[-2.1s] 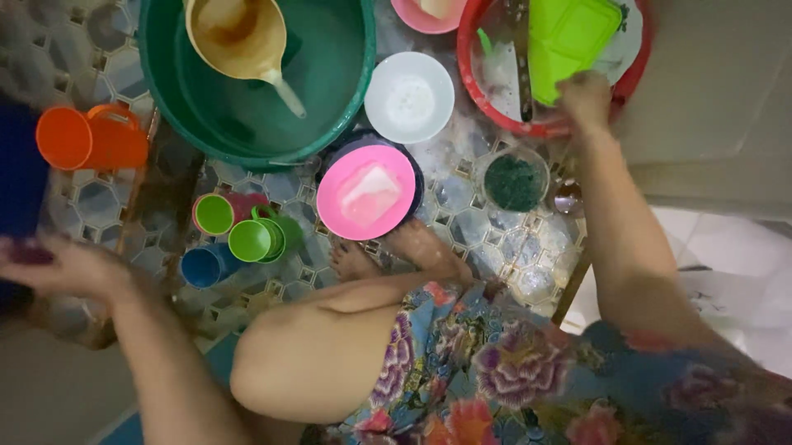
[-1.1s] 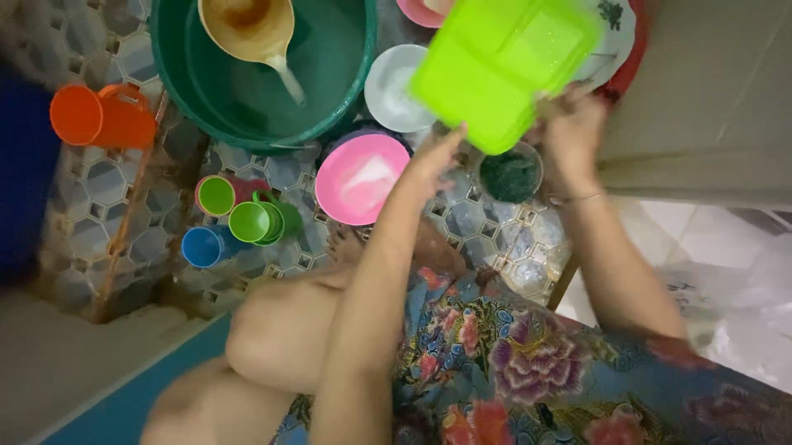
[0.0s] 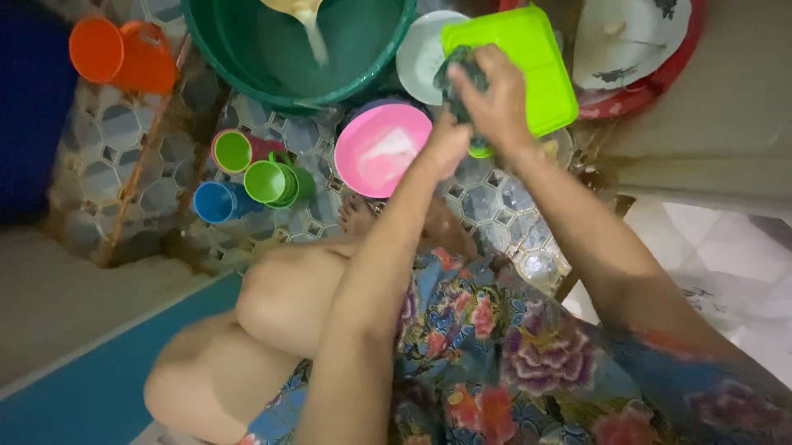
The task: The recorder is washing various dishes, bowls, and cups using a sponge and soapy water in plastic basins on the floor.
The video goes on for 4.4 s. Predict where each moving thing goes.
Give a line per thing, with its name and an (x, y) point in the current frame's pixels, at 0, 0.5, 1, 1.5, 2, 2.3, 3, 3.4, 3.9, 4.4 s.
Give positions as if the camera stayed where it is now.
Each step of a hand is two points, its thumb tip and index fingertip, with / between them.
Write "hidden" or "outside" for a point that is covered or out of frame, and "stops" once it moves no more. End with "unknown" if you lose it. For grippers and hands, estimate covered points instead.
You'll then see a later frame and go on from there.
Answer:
lime green divided lunch tray: (517, 77) (511, 90) (513, 101) (503, 98) (507, 116) (519, 117) (462, 98) (470, 106) (483, 132) (454, 123)
dark green scouring pad: (460, 79) (538, 57) (492, 70) (485, 84) (467, 115) (466, 80) (492, 120) (544, 87) (467, 104) (470, 122)
left hand: (481, 121)/(467, 81) (494, 133)/(477, 69) (488, 132)/(467, 77) (478, 127)/(465, 79) (480, 140)/(461, 90) (481, 141)/(461, 88) (431, 79)/(453, 79) (427, 98)/(432, 100) (453, 109)/(441, 96) (429, 102)/(425, 90)
right hand: (461, 66)/(474, 53) (533, 35)/(546, 32) (479, 54)/(490, 52) (486, 96)/(486, 85) (473, 94)/(482, 77) (461, 73)/(468, 53) (505, 147)/(490, 114) (507, 94)/(539, 79) (469, 59)/(482, 56) (461, 114)/(477, 97)

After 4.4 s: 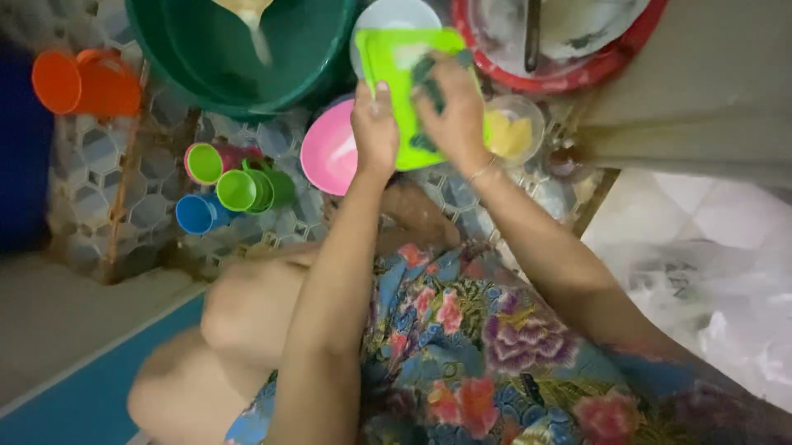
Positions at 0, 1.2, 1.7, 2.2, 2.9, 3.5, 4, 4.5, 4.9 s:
lime green divided lunch tray: (418, 96) (369, 126) (359, 131) stops
dark green scouring pad: (433, 93) (510, 119) (510, 119) (510, 119) (500, 119) (510, 76) (396, 44) (392, 103) outside
white plate with dark floral pattern: (588, 22) hidden hidden hidden (407, 51) (394, 54) (420, 56) (419, 59) (412, 34)
left hand: (379, 79)/(376, 66) (316, 115)/(304, 120) (326, 86)/(307, 91) (451, 61)/(444, 75) (376, 72)/(373, 61) (342, 71)/(363, 65) (363, 65)/(372, 53) (354, 55)/(378, 60) (344, 48)/(373, 42)

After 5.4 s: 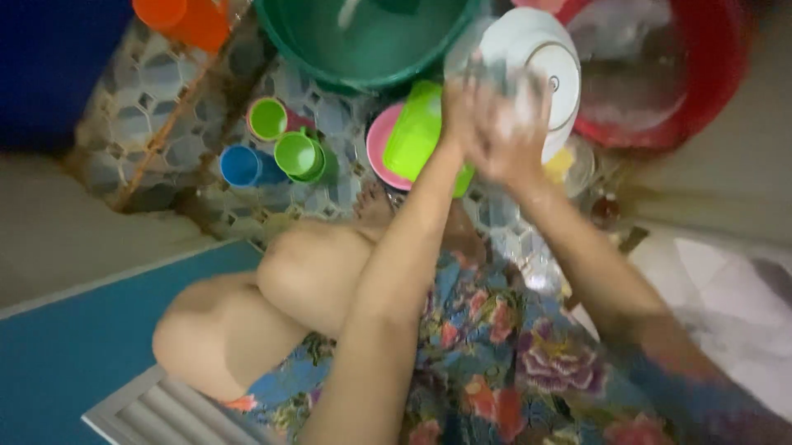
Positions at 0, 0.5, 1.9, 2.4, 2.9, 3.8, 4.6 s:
dark green scouring pad: (495, 84) (516, 54) (581, 65) (601, 38) (584, 95) (556, 183) (556, 183)
white plate with dark floral pattern: (526, 84) (493, 81) (476, 82) (481, 86) (483, 86) (473, 87) (492, 88)
left hand: (473, 64)/(476, 62) (440, 41)/(459, 56) (433, 104)/(413, 89) (439, 102)/(417, 99) (439, 93)/(417, 97) (432, 95)/(412, 93) (587, 116)/(574, 118)
right hand: (472, 128)/(484, 95) (498, 67)/(518, 34) (585, 42)/(612, 17) (593, 34)/(605, 18) unknown

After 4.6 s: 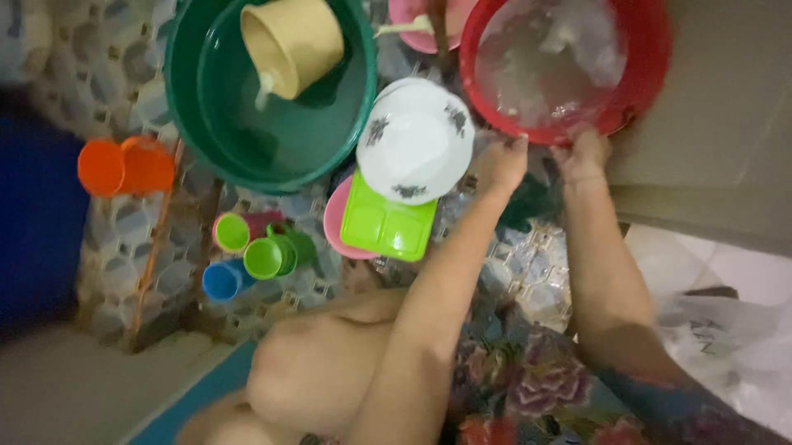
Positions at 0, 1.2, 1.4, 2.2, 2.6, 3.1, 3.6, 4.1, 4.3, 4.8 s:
red plastic basin: (564, 52) outside outside outside outside outside outside outside outside outside
left hand: (524, 134)/(513, 137) (541, 41)/(503, 24) (549, 36)/(509, 13) outside outside outside outside outside outside outside
right hand: (578, 124)/(580, 118) (613, 76)/(620, 74) (621, 70)/(635, 59) (671, 8)/outside outside outside outside outside outside (687, 16)/(665, 25)

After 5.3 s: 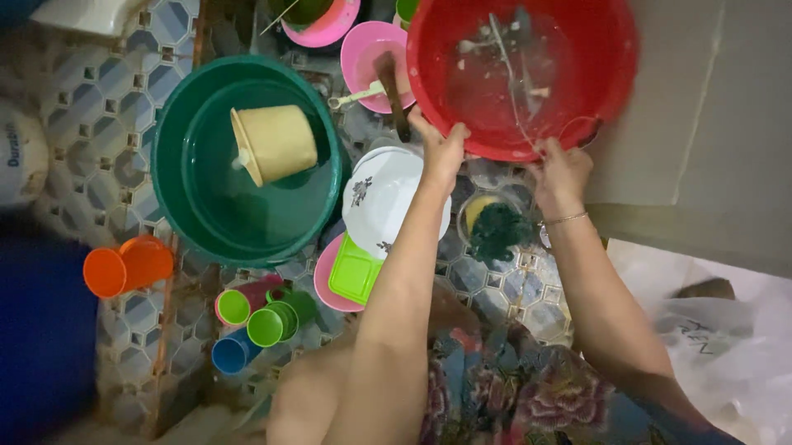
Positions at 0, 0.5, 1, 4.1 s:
red plastic basin: (521, 64) (506, 71) (498, 73) outside
bunch of metal spoons and forks: (514, 56) (514, 56) (484, 55) (590, 112)
left hand: (464, 125)/(430, 100) (462, 143)/(460, 127) (456, 146)/(453, 129) outside
right hand: (546, 141)/(551, 141) (549, 145)/(553, 154) (498, 76)/(515, 67) (551, 125)/(565, 126)

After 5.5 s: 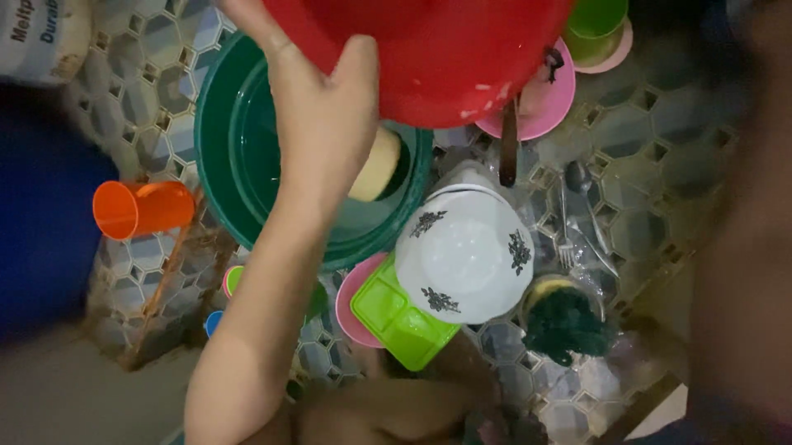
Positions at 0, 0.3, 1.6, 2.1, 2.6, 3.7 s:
red plastic basin: (415, 43) (439, 78) (23, 126) outside (483, 15) (326, 29)
cream plastic water dipper: (375, 164) (375, 164) (335, 162) hidden hidden (273, 268)
small green-handled knife: hidden (766, 50) (598, 239) stops
left hand: (350, 41)/outside (345, 47)/(348, 41) outside (305, 8)/outside outside outside

